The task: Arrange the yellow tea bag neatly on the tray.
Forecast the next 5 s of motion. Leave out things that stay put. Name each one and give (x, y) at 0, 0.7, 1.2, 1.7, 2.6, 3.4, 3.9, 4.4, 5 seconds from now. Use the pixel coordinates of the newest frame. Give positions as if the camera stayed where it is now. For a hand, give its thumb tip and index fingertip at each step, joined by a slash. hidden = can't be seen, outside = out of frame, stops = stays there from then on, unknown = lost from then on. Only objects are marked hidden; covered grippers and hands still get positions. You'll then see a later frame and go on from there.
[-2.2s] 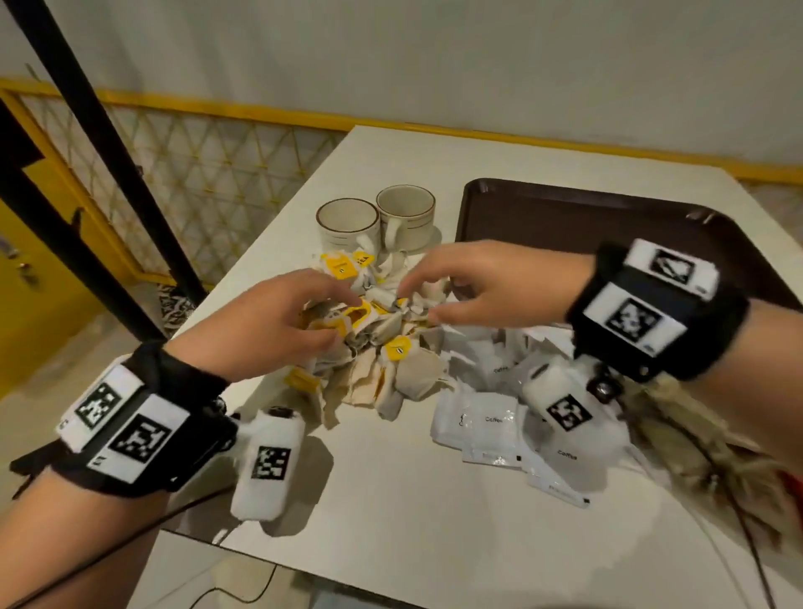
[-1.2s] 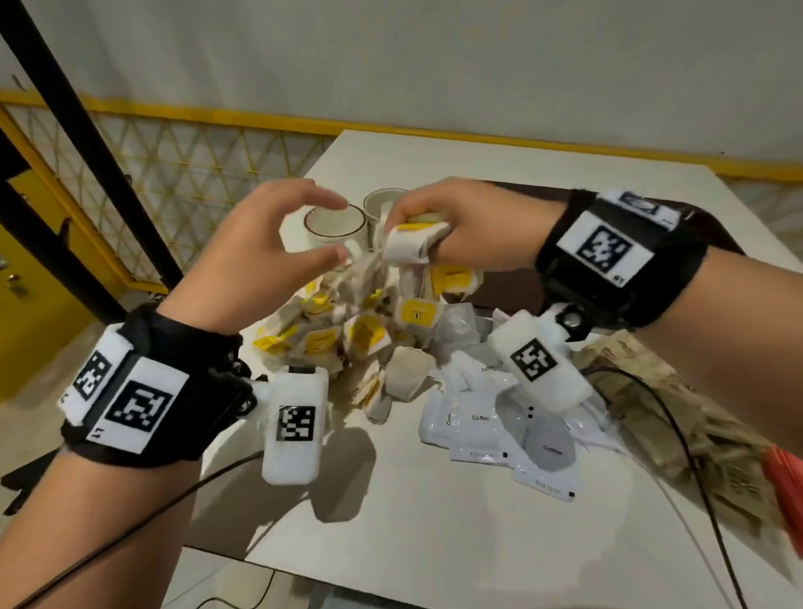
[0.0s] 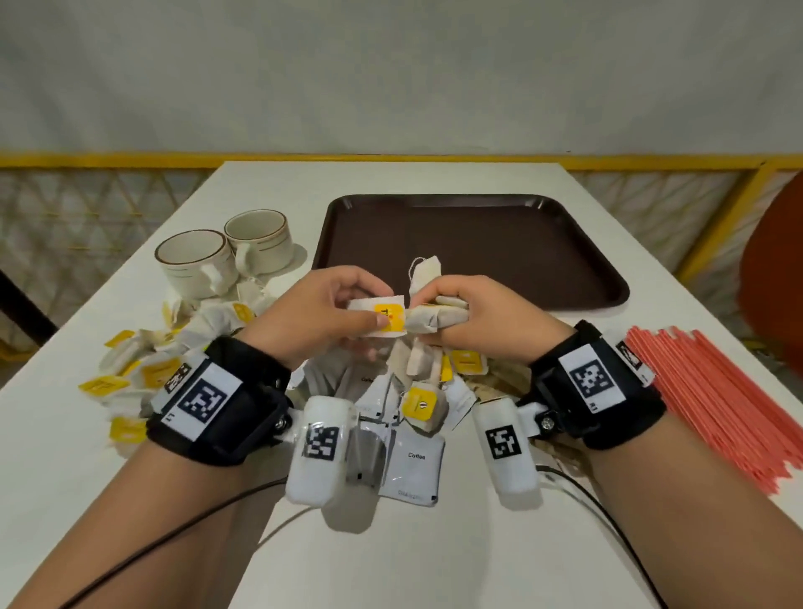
stack of yellow-tagged tea bags: (380, 316) (386, 298) (386, 288) (389, 288) (399, 298) (376, 292) (401, 304) (379, 292) (380, 292)
tea bag with yellow tag: (435, 318) (439, 295) (450, 292) (426, 308) (399, 301) hidden hidden hidden hidden
tea bag with yellow tag: (467, 363) (467, 363) (467, 363) (467, 363) (467, 363) (467, 363) (467, 363) (464, 366) (474, 396)
left hand: (390, 321)/(394, 300) (386, 294)/(383, 293) (388, 277)/(371, 271) (378, 293)/(388, 281) (387, 292)/(385, 284) (379, 290)/(374, 287) (397, 305)/(399, 289) (379, 283)/(376, 271) (380, 285)/(377, 271)
right hand: (420, 336)/(409, 315) (431, 300)/(421, 295) (433, 313)/(443, 295) (423, 315)/(400, 261) (404, 297)/(396, 239) (428, 314)/(416, 305) (417, 303)/(413, 294) (459, 341)/(481, 321) (469, 374)/(432, 343)

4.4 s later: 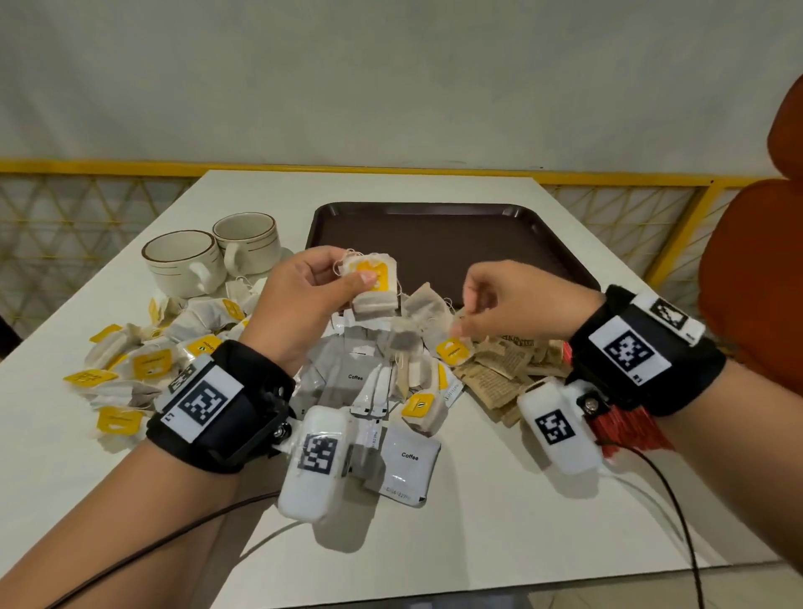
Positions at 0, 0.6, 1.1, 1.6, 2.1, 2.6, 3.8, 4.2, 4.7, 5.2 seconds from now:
stack of yellow-tagged tea bags: (371, 283) (372, 283) (378, 289) (377, 290) (383, 292) (388, 297) (364, 287) (359, 282) (361, 285) (363, 289)
tea bag with yellow tag: (453, 350) (464, 371) (437, 424) (436, 397) (399, 317) (391, 303) hidden hidden hidden hidden
tea bag with yellow tag: (423, 409) (423, 409) (409, 409) (436, 399) hidden hidden hidden hidden hidden hidden
tea bag with yellow tag: hidden hidden hidden hidden (429, 374) (429, 374) (432, 370) (369, 364) (412, 377) (407, 387)
left hand: (371, 274)/(368, 262) (372, 275)/(369, 262) (377, 284)/(376, 272) (375, 284)/(376, 271) (392, 292)/(388, 276) (392, 289)/(386, 276) (365, 283)/(358, 267) (357, 278)/(353, 261) (360, 281)/(354, 264) (364, 283)/(359, 270)
right hand: (447, 330)/(467, 312) (458, 356)/(423, 327) (420, 410)/(372, 397) (424, 391)/(424, 389) (403, 308)/(385, 273) (391, 286)/(387, 259) (429, 358)/(415, 355) (384, 356)/(380, 347) (418, 368)/(412, 366) (444, 353)/(444, 359)

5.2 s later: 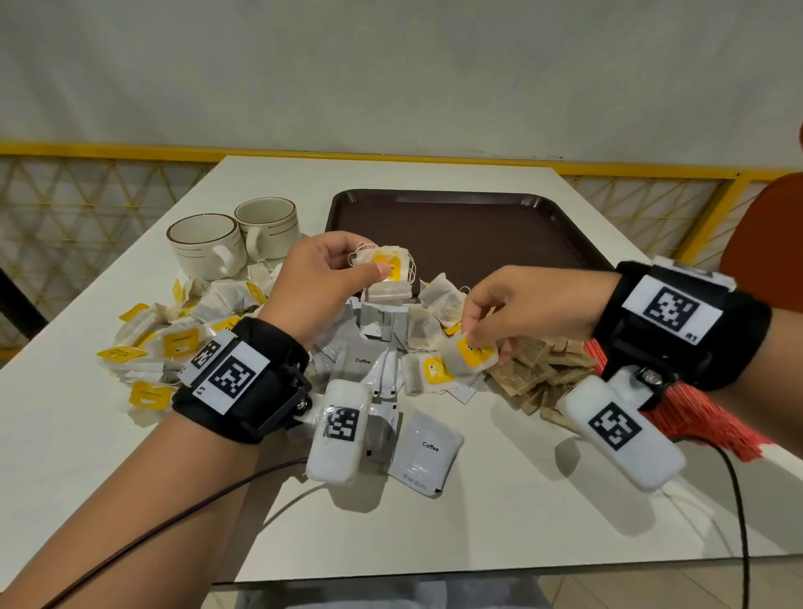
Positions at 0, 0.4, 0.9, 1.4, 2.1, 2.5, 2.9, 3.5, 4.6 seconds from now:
stack of yellow-tagged tea bags: (386, 274) (388, 275) (389, 276) (359, 220) (358, 177) (351, 189) (358, 190) (357, 195) (357, 199)
tea bag with yellow tag: (428, 372) (427, 369) (433, 375) (438, 237) (376, 181) (360, 199) (354, 214) stops
tea bag with yellow tag: (468, 354) (431, 367) (437, 371) (440, 232) hidden hidden hidden hidden hidden
left hand: (387, 267)/(383, 254) (387, 269)/(383, 256) (388, 269)/(383, 257) (356, 215)/(348, 205) (353, 179)/(353, 170) (348, 190)/(351, 184) (341, 193)/(347, 184) (340, 186)/(348, 185) (343, 182)/(346, 179)
right hand: (466, 340)/(466, 345) (436, 362)/(430, 346) (433, 380)/(437, 357) (441, 235)/(435, 221) (380, 183)/(373, 167) (360, 197)/(352, 186) (361, 184)/(367, 181) (366, 195)/(367, 185) (370, 196)/(365, 189)

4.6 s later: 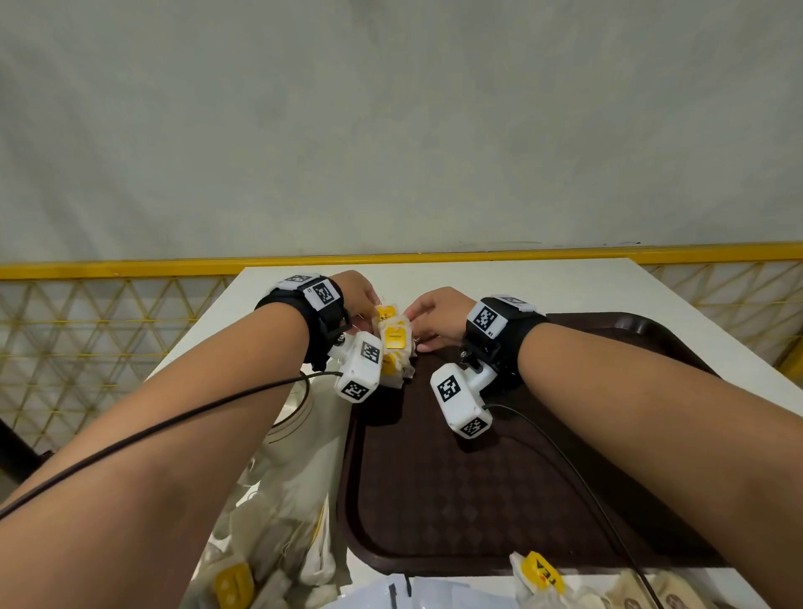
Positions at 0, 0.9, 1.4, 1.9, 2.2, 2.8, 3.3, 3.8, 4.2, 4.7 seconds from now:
stack of yellow-tagged tea bags: (394, 339) (391, 344) (389, 347) (391, 343) (388, 346) (387, 349) (385, 355) stops
right hand: (411, 336)/(404, 328) (408, 352)/(403, 338) (402, 333)/(397, 327) (411, 334)/(407, 330) (394, 350)/(399, 333) (407, 360)/(404, 350) (396, 365)/(397, 360) (401, 361)/(400, 357) (386, 378)/(388, 375) (395, 380)/(406, 362)

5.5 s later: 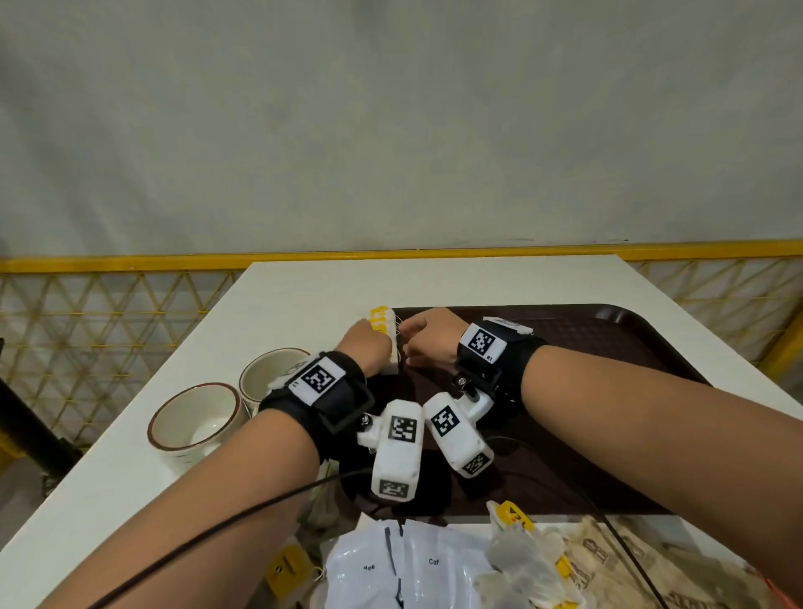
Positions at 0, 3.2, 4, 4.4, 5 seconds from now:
left hand: (379, 346)/(376, 340) (375, 298)/(366, 303) (368, 317)/(367, 322) (357, 308)/(357, 313) (368, 319)/(362, 318)
right hand: (408, 352)/(395, 338) (396, 317)/(398, 311) (397, 334)/(400, 324) (392, 331)/(395, 319) (400, 337)/(398, 327)

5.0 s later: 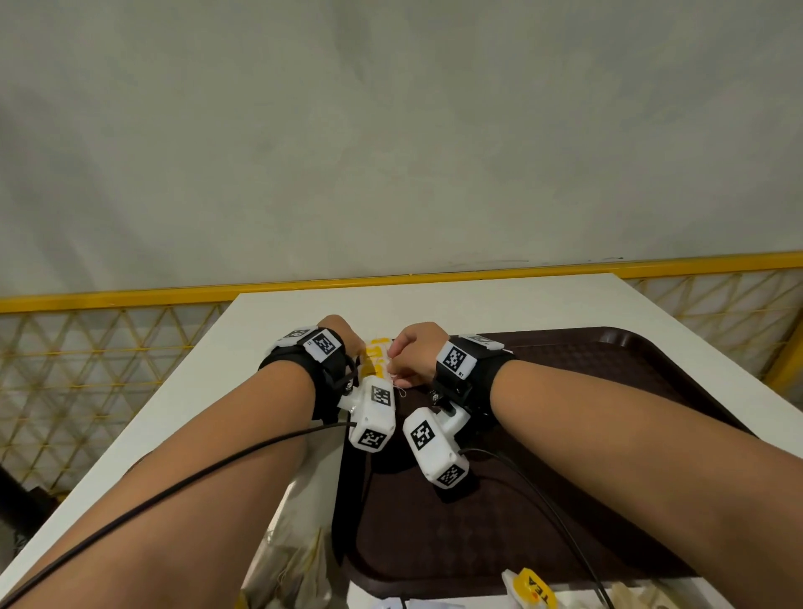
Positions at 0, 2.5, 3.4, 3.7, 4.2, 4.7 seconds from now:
stack of yellow-tagged tea bags: (378, 359) (376, 372) (377, 376) (377, 380) (377, 374) (377, 372)
right hand: (396, 372)/(392, 362) (398, 380)/(392, 373) (391, 369)/(382, 362) (389, 393)/(396, 388) (388, 383)/(393, 376) (381, 412)/(390, 388)

